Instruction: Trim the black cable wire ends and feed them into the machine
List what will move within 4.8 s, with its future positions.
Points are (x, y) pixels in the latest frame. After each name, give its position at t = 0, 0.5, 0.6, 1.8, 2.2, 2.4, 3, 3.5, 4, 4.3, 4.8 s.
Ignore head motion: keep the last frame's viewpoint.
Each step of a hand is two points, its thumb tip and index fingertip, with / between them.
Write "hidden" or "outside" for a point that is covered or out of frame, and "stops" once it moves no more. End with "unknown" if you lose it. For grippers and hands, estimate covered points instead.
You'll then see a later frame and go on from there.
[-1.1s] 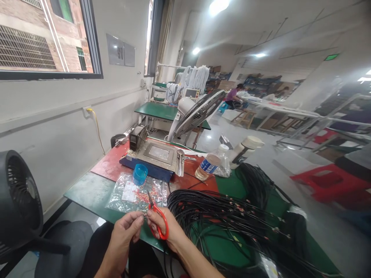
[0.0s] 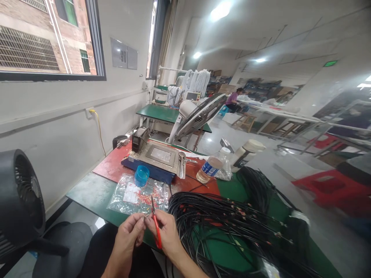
red-handled scissors: (156, 222) (157, 219) (157, 219) (157, 220) (157, 227) (145, 233) (163, 179) (151, 172) (149, 173) (150, 171) (173, 145)
single black cable: (166, 264) (166, 265) (166, 265) (167, 265) (138, 235) (137, 227) (175, 205) (148, 211) (146, 211) (146, 210) (175, 181)
left hand: (144, 217)/(147, 219) (145, 218)/(147, 226) (145, 218)/(146, 227) (144, 218)/(147, 228) (142, 214)/(143, 215) (138, 211)/(141, 210) (121, 201)/(120, 200) (112, 191)/(112, 191) stops
right hand: (143, 220)/(151, 230) (148, 215)/(149, 227) (148, 216)/(149, 227) (149, 213)/(150, 229) (148, 222)/(148, 223) (148, 230)/(140, 223) (152, 176)/(155, 181) (147, 170)/(149, 175) (148, 171)/(149, 177) (148, 170)/(150, 176) (167, 145)/(169, 151)

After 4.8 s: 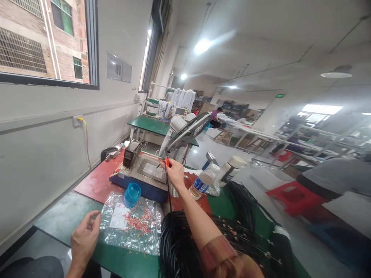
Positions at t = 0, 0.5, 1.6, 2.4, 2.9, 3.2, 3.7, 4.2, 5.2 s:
red-handled scissors: (168, 162) (159, 162) (158, 164) (158, 163) (155, 165) (160, 166) (153, 189) (144, 194) (134, 274)
single black cable: (170, 202) (161, 199) (159, 200) (160, 201) (157, 204) (159, 206) (138, 233) (127, 240) (120, 266)
left hand: (100, 217)/(98, 216) (101, 217)/(98, 216) (101, 217)/(98, 216) (101, 217)/(99, 216) (100, 217)/(98, 216) (100, 217)/(99, 216) (99, 218)/(98, 217) (100, 217)/(99, 216) (128, 247)/(127, 243)
right hand: (162, 161)/(164, 168) (155, 164)/(158, 168) (154, 164)/(156, 168) (156, 164)/(156, 167) (154, 165)/(155, 169) (156, 165)/(157, 169) (146, 184)/(151, 193) (140, 191)/(144, 200) (134, 272)/(129, 267)

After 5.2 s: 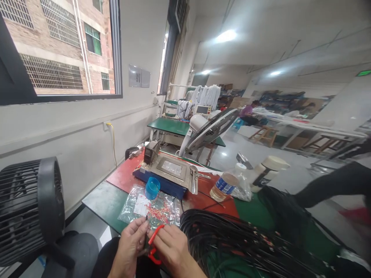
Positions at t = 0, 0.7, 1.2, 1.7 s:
red-handled scissors: (154, 243) (167, 236) (168, 239) (168, 248)
single black cable: (143, 236) (147, 238) (147, 243) (147, 242)
left hand: (149, 222)/(148, 221) (155, 226)/(153, 228) stops
right hand: (154, 241)/(150, 238) (165, 231)/(167, 229) (169, 231)/(173, 237) (168, 240)/(172, 248)

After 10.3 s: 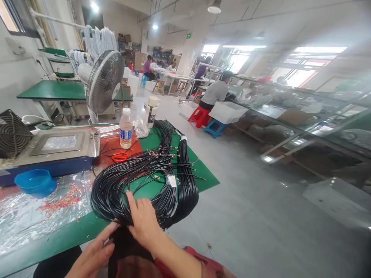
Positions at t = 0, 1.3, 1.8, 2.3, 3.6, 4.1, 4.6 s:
looped bundle of black cables: (122, 189) (137, 186) (158, 180) (219, 201) hidden hidden hidden
left hand: (109, 238)/(118, 219) (131, 163)/(140, 166) (161, 211)/(166, 194) (203, 258)/(204, 203) (168, 223)/(181, 214) (160, 212)/(167, 199) (169, 200)/(174, 189)
right hand: (131, 225)/(128, 193) (144, 226)/(145, 198) (181, 171)/(153, 176) (247, 218)/(204, 165) unknown

